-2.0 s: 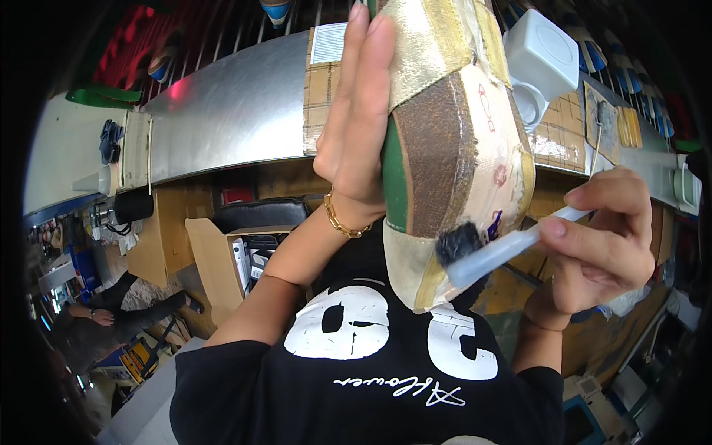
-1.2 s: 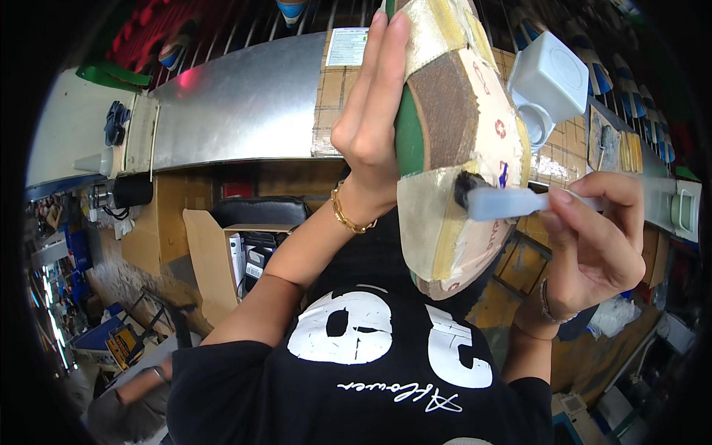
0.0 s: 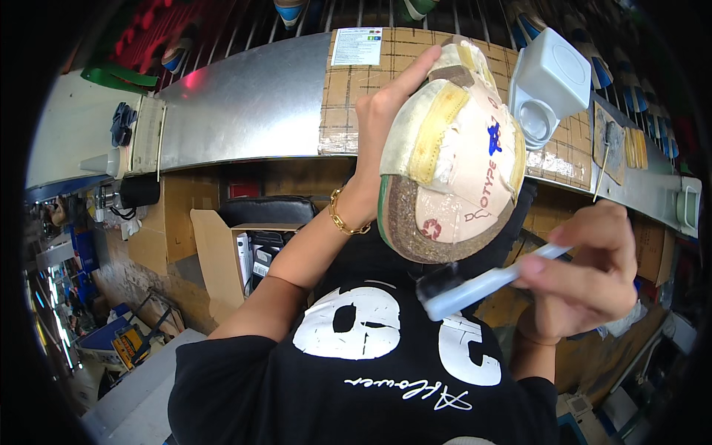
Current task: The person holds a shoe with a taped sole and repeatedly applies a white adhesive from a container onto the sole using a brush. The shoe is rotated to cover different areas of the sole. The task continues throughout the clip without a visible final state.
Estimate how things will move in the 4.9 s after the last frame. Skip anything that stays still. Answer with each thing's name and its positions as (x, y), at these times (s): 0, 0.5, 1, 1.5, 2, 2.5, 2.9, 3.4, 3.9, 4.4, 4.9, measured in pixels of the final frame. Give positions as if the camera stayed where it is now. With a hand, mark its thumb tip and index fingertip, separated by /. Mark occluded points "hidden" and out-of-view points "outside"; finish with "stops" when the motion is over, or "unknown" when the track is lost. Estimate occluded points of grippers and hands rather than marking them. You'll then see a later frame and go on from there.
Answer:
pale blue glue brush with black bristles: (492, 280) (506, 251) (590, 148) (553, 143) (548, 156) (570, 177) (544, 216) (524, 152) (523, 201) (513, 246) (508, 219)
cream strap sandal on green last: (454, 156) (437, 174) (431, 115) (411, 129) (501, 160) (512, 175) (508, 183) (483, 164) (481, 168) (468, 172) (415, 121)
left hand: (452, 114)/(433, 52) (474, 117)/(477, 73) (369, 129)/(413, 76) (347, 64)/(444, 80) (465, 98)/(504, 130) (486, 143)/(516, 150) (467, 88)/(521, 115) (411, 40)/(508, 80) (426, 44)/(508, 71) (421, 53)/(499, 76) (286, 49)/(391, 15)
right hand: (507, 274)/(520, 262) (525, 255)/(532, 238) (595, 161)/(600, 152) (563, 149)/(557, 154) (565, 171)/(578, 151) (584, 185)/(598, 165) (565, 227)/(577, 200) (557, 171)/(561, 149) (546, 205)/(552, 177) (536, 247)/(540, 218) (531, 223)/(537, 196)

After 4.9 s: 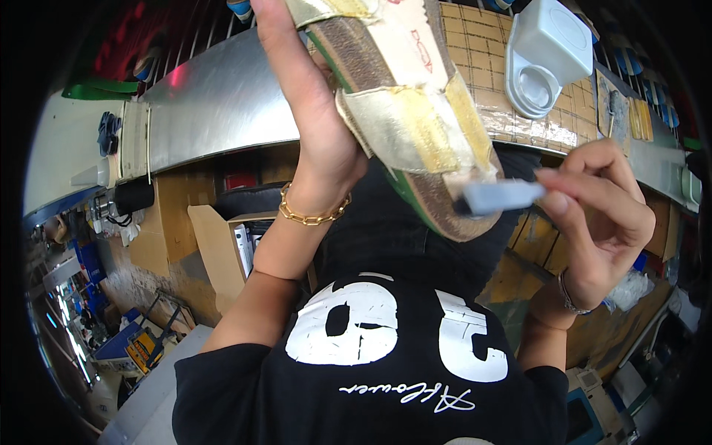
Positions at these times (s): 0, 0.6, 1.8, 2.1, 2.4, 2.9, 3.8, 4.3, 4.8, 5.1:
pale blue glue brush with black bristles: (514, 195) (500, 218) (455, 10) (466, 28) (444, 68) (460, 55) (549, 97) (554, 108) (567, 99) (594, 107)
cream strap sandal on green last: (400, 89) (407, 100) (385, 101) (150, 66) (191, 12) (183, 24) stops
cream strap sandal on blue last: (239, 9) (239, 9) (239, 9) (239, 9) (239, 9) (239, 9) (337, 77) (361, 111) (487, 145) (499, 151)
left hand: (247, 28)/outside outside (312, 32)/(391, 39) (134, 77)/(163, 50) (177, 20)/(195, 11) outside/(187, 0) (209, 66)/outside (454, 121)/(368, 33) (470, 129)/(461, 69) (469, 130)/(484, 84)
right hand: (540, 199)/(545, 169) (525, 225)/(530, 197) (487, 42)/(481, 19) (475, 37)/(477, 25) (452, 73)/(454, 58) (469, 67)/(461, 56) (565, 115)/(567, 105) (569, 116)/(563, 113) (592, 126)/(603, 104) (616, 128)/(632, 106)

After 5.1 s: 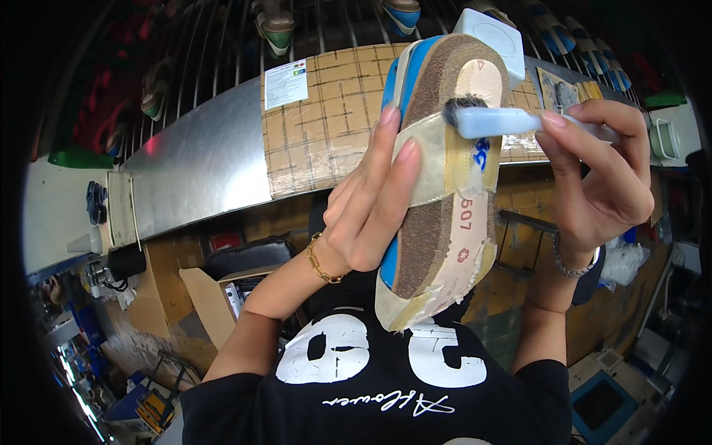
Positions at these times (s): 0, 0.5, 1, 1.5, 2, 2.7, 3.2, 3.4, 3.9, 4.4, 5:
pale blue glue brush with black bristles: (512, 121) (507, 181) (492, 186) (486, 193) (474, 229) (456, 219) (453, 298) (438, 244) (428, 283) (451, 298) (510, 120)
cream strap sandal on blue last: (441, 184) (440, 190) (412, 174) (412, 181) (408, 188) (392, 178) (394, 187) (390, 177) (377, 186) (361, 207) (323, 140)
left hand: (405, 174)/(407, 131) (401, 182)/(397, 135) (366, 149)/(336, 95) (365, 142)/(322, 84) (376, 144)/(321, 76) (366, 122)/(288, 69) (363, 137)/(296, 75) (358, 136)/(299, 74) (362, 149)/(336, 81) (373, 152)/(360, 90) (267, 160)/(298, 104)
right hand: (541, 132)/(548, 108) (538, 183)/(542, 159) (522, 188)/(519, 163) (514, 196)/(514, 166) (508, 212)/(508, 190) (483, 221)/(483, 191) (470, 281)/(472, 268) (466, 253)/(466, 240) (440, 277)/(450, 263) (473, 267)/(465, 253) (522, 130)/(524, 122)

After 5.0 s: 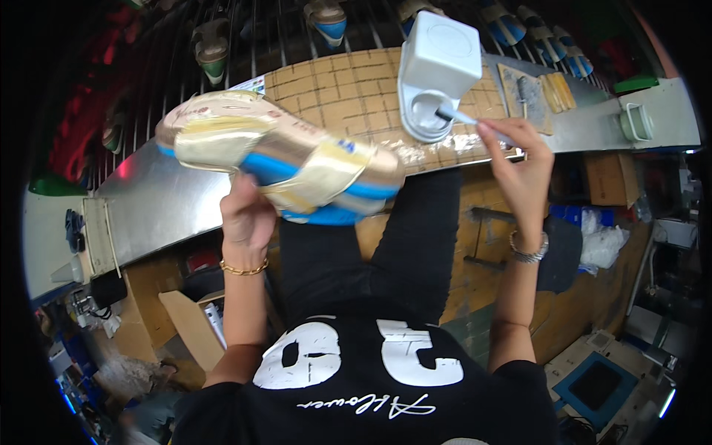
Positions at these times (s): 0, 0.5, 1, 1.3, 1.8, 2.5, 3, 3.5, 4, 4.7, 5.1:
pale blue glue brush with black bristles: (467, 120) (457, 127) (409, 159) (428, 137) (430, 196) (382, 167) (401, 176) (404, 216) (404, 257) (387, 238) (387, 263)
cream strap sandal on blue last: (278, 158) (293, 175) (371, 186) (376, 191) (369, 205) (319, 207) (323, 226) (323, 223) (320, 215) (265, 186) (268, 191)
left hand: (224, 184)/(255, 123) (218, 139)/(295, 116) (292, 144)/(378, 138) (307, 189)/(387, 171) (282, 156)/(390, 146) (201, 137)/(335, 92) (199, 139)/(355, 100) (200, 134)/(333, 93) (220, 123)/(318, 79) (215, 177)/(137, 172) (152, 158)/(206, 77)
right hand: (480, 129)/(482, 120) (467, 128)/(461, 137) (437, 161)/(442, 136) (461, 141)/(465, 116) (456, 189)/(454, 163) (421, 174)/(419, 152) (435, 169)/(425, 147) (444, 203)/(427, 179) (428, 258)/(427, 218) (418, 240)/(416, 218) (411, 261)/(404, 231)

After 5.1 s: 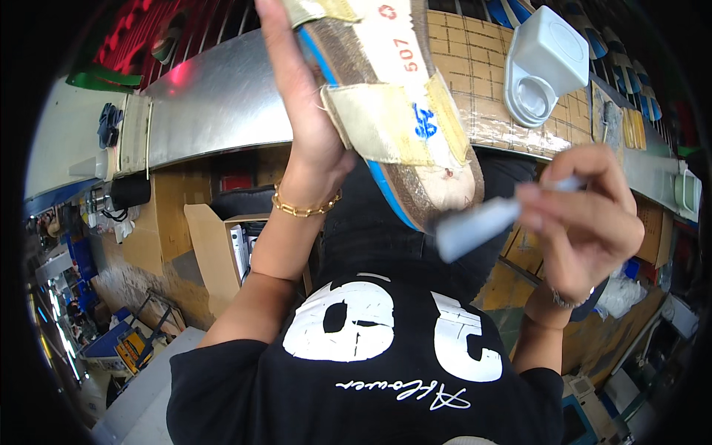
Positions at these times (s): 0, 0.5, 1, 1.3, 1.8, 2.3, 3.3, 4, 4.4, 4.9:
pale blue glue brush with black bristles: (495, 219) (482, 254) (497, 270) (467, 28) (477, 81) (487, 95) (548, 120) (568, 109) (584, 129) (567, 188)
cream strap sandal on blue last: (395, 100) (434, 127) (445, 134) (395, 109) (191, 12) (195, 21) stops
cream strap sandal on green last: outside outside outside outside outside outside (353, 58) (498, 151) (505, 161) (506, 164)
left hand: (255, 25)/outside outside/(454, 1) outside/(475, 22) (325, 24)/(395, 38) (172, 18)/(204, 5) outside (251, 81)/(308, 19) (468, 124)/(477, 82) (474, 135)/(488, 96) (465, 147)/(487, 92)
right hand: (519, 224)/(524, 191) (503, 248)/(502, 224) (510, 262)/(514, 230) (512, 55)/(500, 28) (489, 92)/(488, 82) (497, 112)/(487, 97) (560, 129)/(552, 128) (590, 132)/(601, 111) (605, 148)/(619, 125) (592, 189)/(597, 166)

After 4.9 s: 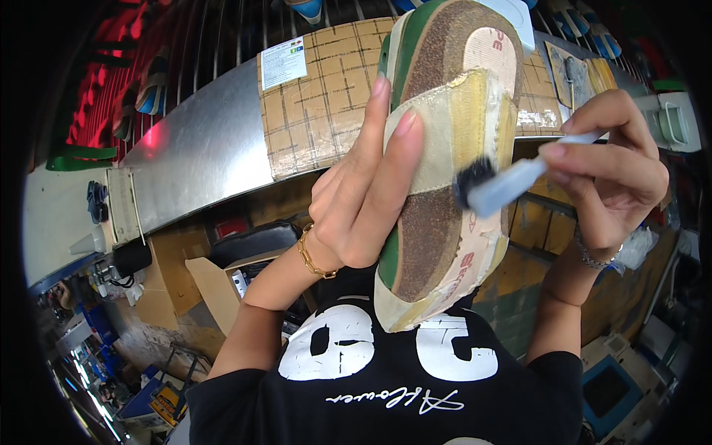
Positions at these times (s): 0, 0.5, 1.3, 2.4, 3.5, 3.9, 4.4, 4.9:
pale blue glue brush with black bristles: (521, 176) (495, 129) (486, 236) (453, 213) (431, 266) (444, 278) (450, 227) (535, 120)
cream strap sandal on green last: (447, 169) (423, 148) (424, 164) (395, 154) (376, 148) (369, 171) (356, 181) (307, 123)
left hand: (405, 161)/(393, 108) (377, 134)/(338, 69) (376, 124)/(335, 59) (360, 118)/(293, 50) (354, 130)/(300, 55) (357, 128)/(330, 56) (363, 129)/(341, 63) (338, 159)/(309, 88)
right hand: (553, 168)/(549, 142) (535, 146)/(534, 118) (513, 232)/(517, 210) (486, 213)/(481, 183) (461, 255)/(446, 241) (463, 260)/(460, 252) (464, 216)/(461, 197) (545, 129)/(538, 113)

